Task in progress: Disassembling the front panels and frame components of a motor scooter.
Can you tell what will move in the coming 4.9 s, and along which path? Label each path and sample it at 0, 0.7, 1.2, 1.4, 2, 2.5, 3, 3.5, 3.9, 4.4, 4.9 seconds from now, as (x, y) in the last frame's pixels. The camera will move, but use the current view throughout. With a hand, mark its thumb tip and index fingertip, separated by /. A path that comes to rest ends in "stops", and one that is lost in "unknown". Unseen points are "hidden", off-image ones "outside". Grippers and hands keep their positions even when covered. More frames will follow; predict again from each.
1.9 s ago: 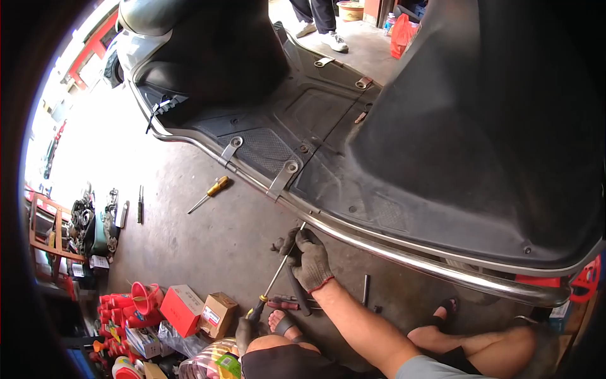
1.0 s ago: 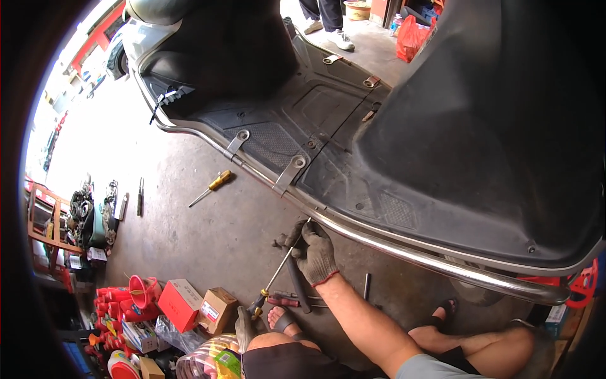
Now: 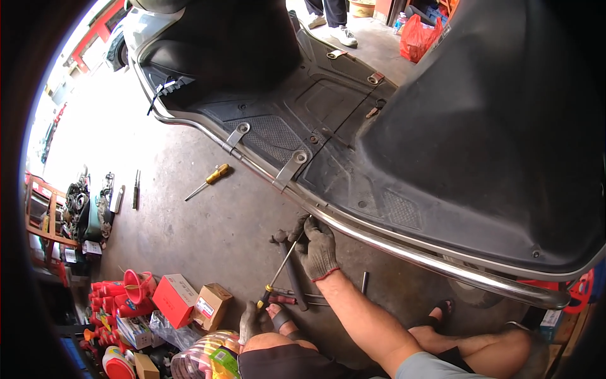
long screwdriver with black and yellow handle: (275, 279) (278, 275) (287, 277) (290, 275) (289, 270) (282, 277) (269, 283) (262, 281) (258, 284) (247, 279) (243, 279)
left hand: (252, 301)/(265, 304) (250, 301)/(254, 297) (253, 297)/(271, 306) (257, 295)/(274, 305) (260, 299)/(266, 295) (264, 294)/(273, 295) (271, 301)/(259, 295) (261, 302)/(255, 294) (263, 304)/(250, 300) (243, 292)/(239, 287) (241, 291)/(237, 285)
right hand: (309, 217)/(303, 220) (312, 214)/(306, 216) (411, 228)/(400, 216) (422, 203)/(406, 191) (402, 190)/(380, 187) (411, 184)/(390, 180) unknown

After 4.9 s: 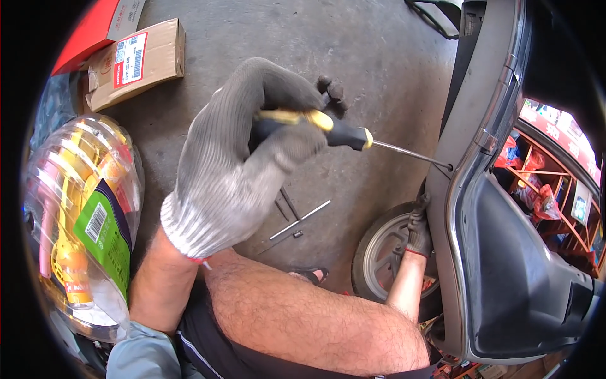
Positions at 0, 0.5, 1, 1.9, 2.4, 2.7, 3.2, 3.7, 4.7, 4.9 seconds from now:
long screwdriver with black and yellow handle: (369, 140) (374, 147) (362, 139) (360, 141) (377, 155) (374, 149) (363, 152) (346, 146) (354, 146) (338, 138)
left hand: (320, 142)/(304, 111) (325, 169)/(319, 120) (313, 145)/(291, 103) (302, 128)/(291, 111) (294, 133)/(294, 125) (265, 100)/(273, 101) (255, 104)/(263, 95) (247, 112)/(250, 88) (255, 104)/(258, 88) (244, 91)/(252, 89)
right hand: (438, 211)/(433, 190) (437, 209)/(430, 191) (437, 212)/(432, 191) (443, 211)/(438, 189) (445, 211)/(441, 189) (440, 209)/(436, 188) (427, 205)/(425, 183) (416, 207)/(415, 186) (418, 204)/(421, 185) (422, 205)/(422, 185)

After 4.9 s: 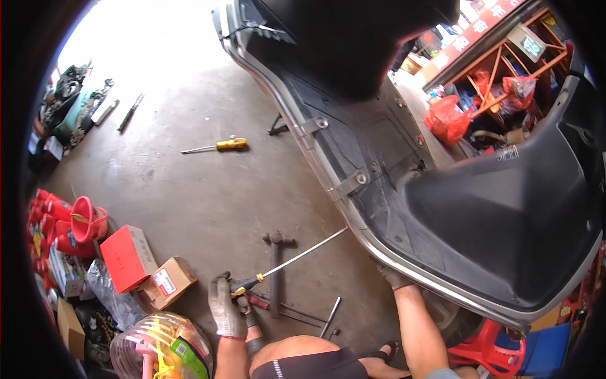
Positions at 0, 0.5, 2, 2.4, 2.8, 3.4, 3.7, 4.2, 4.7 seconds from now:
long screwdriver with black and yellow handle: (271, 271) (267, 269) (325, 303) (339, 302) (359, 309) (351, 316) stops
left hand: (219, 278)/(225, 274) (215, 276)/(217, 266) (238, 224)/(239, 218) (252, 272)/(249, 263) (252, 300)/(254, 290) (267, 289)/(267, 274) (251, 273)/(255, 260) (248, 268)/(244, 253) (263, 229)/(259, 205)
right hand: (407, 244)/(391, 232) (404, 246)/(388, 233) (307, 306)/(308, 306) (327, 305)/(330, 301) (347, 317)/(353, 308) (346, 325)/(349, 323) (339, 328)/(341, 324) (338, 324)/(339, 321) (338, 318)/(338, 321)

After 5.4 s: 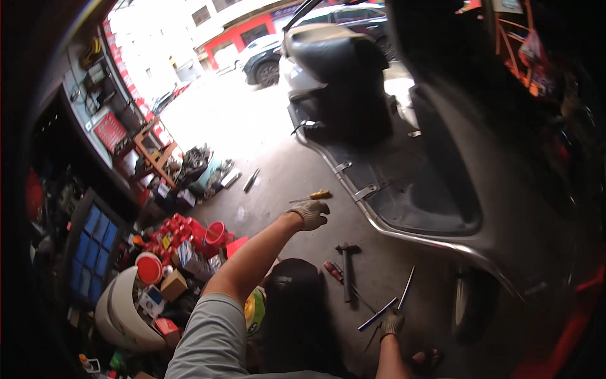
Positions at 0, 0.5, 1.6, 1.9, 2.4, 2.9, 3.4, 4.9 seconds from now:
small black plastic luggage hook: hidden hidden (309, 119) (309, 119) (310, 119) (308, 117) (307, 116) (318, 107)
left hand: (320, 223)/(322, 215) (299, 165)/(296, 161) (305, 127)/(300, 128) (305, 127)/(303, 127) (308, 124)/(305, 122) (308, 122)/(306, 119) (311, 123)/(308, 120) (321, 121)/(323, 124)
right hand: (387, 308)/(387, 308) (372, 280)/(370, 278) (380, 222)/(382, 223) (375, 68)/(389, 67) (381, 19)/(393, 9) (342, 20)/(343, 10) outside (424, 1)/(415, 2)

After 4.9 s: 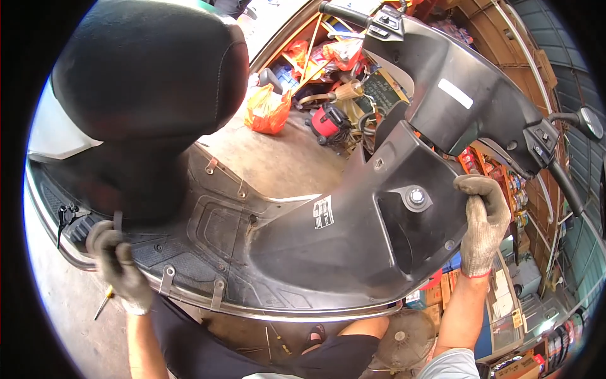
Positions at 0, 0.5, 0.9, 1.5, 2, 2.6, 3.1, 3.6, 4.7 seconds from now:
small black plastic luggage hook: (117, 224) (283, 227) (329, 201) (381, 165) (383, 164) (376, 161) (376, 162) (379, 162) (393, 200)
left hand: (124, 241)/(119, 235) (294, 241)/(277, 230) (329, 209)/(323, 200) (375, 173)/(374, 163) (375, 174)/(373, 166) (370, 169)/(368, 154) (374, 170)/(370, 155) (378, 171)/(373, 155) (390, 207)/(389, 191)
right hand: (473, 203)/(468, 190) (474, 198)/(475, 195) (472, 190)/(479, 201) (476, 186)/(481, 203) (476, 192)/(480, 202) (473, 194)/(477, 201) (474, 197)/(477, 202) (475, 194)/(478, 201) (472, 200)/(475, 196)

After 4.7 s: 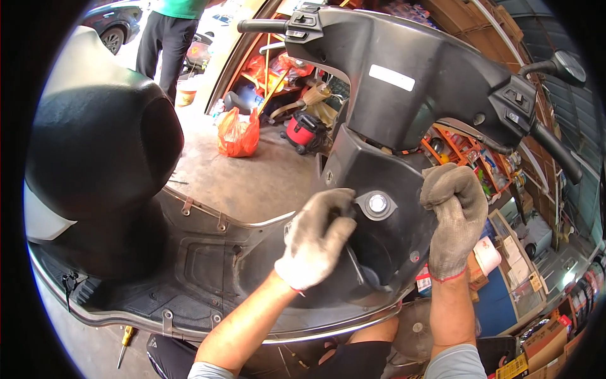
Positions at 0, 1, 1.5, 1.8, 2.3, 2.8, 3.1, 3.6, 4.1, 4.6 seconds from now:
small black plastic luggage hook: (353, 209) hidden hidden (349, 240) outside outside outside hidden hidden hidden
left hand: (346, 220)/(343, 203) (382, 248)/(375, 227) (378, 249)/(369, 224) (356, 262)/(342, 244) outside outside outside unknown

